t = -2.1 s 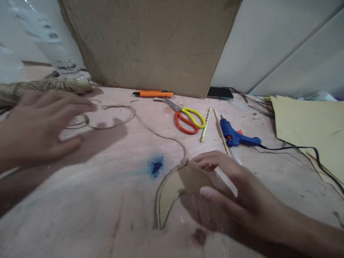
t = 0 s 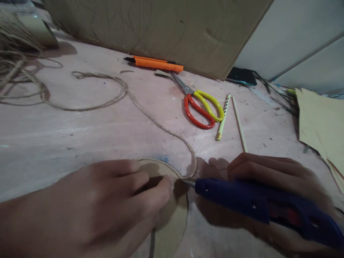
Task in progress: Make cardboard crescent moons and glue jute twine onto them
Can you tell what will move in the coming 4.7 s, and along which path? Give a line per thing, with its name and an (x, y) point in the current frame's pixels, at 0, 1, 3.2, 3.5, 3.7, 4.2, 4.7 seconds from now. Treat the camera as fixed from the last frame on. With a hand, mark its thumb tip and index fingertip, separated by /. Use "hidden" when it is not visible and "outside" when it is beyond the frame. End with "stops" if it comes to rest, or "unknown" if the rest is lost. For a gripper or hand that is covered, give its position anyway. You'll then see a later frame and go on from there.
blue hot glue gun: (266, 206) (268, 211) (271, 217) (271, 217) (271, 218) (269, 215) (268, 216)
cardboard crescent moon: (173, 197) (173, 202) (173, 203) stops
left hand: (147, 230)/(161, 219) (147, 207)/(157, 225) (153, 206)/(160, 211) (158, 203)/(161, 210) (162, 205)/(158, 218) (165, 207)/(163, 212) (164, 213)/(158, 212)
right hand: (232, 202)/(232, 191) (234, 209)/(232, 192) (255, 213)/(238, 194) (256, 217)/(238, 192) (247, 212)/(237, 192) (242, 206)/(236, 191) (242, 204)/(245, 197)

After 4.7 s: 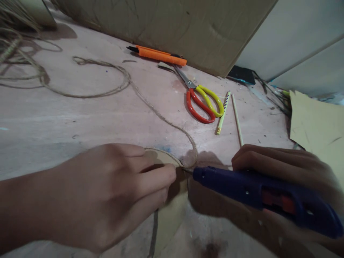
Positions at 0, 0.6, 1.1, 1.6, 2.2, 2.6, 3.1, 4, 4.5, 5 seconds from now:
blue hot glue gun: (262, 195) (263, 198) (262, 197) (265, 200) (266, 202) (267, 204) (268, 209) (274, 217) (279, 227) (280, 234)
cardboard crescent moon: (175, 188) (174, 188) (174, 189) (174, 190) (175, 191) (175, 192) (175, 193) stops
right hand: (238, 188)/(240, 184) (248, 196)/(241, 186) (236, 192)/(244, 188) (243, 199)/(249, 192) (241, 191)/(254, 199) (246, 199)/(253, 200) (248, 203)/(253, 204) (248, 207)/(260, 212) (250, 230)/(263, 222) (252, 222)/(267, 223)

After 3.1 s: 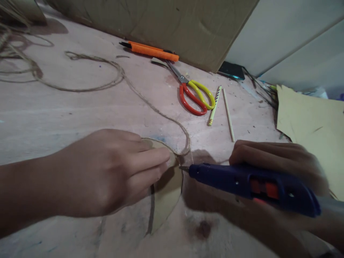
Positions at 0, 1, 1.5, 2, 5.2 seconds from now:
blue hot glue gun: (250, 184) (254, 190) (257, 196) (259, 202) (270, 148)
left hand: (169, 179)/(151, 181) (165, 182)/(149, 181) (166, 182)/(147, 178) (165, 185)/(147, 175) (166, 171)/(154, 171)
right hand: (234, 182)/(239, 182) (233, 183)/(244, 188) (232, 199)/(247, 196) (235, 194)/(250, 196) (244, 147)/(242, 140)

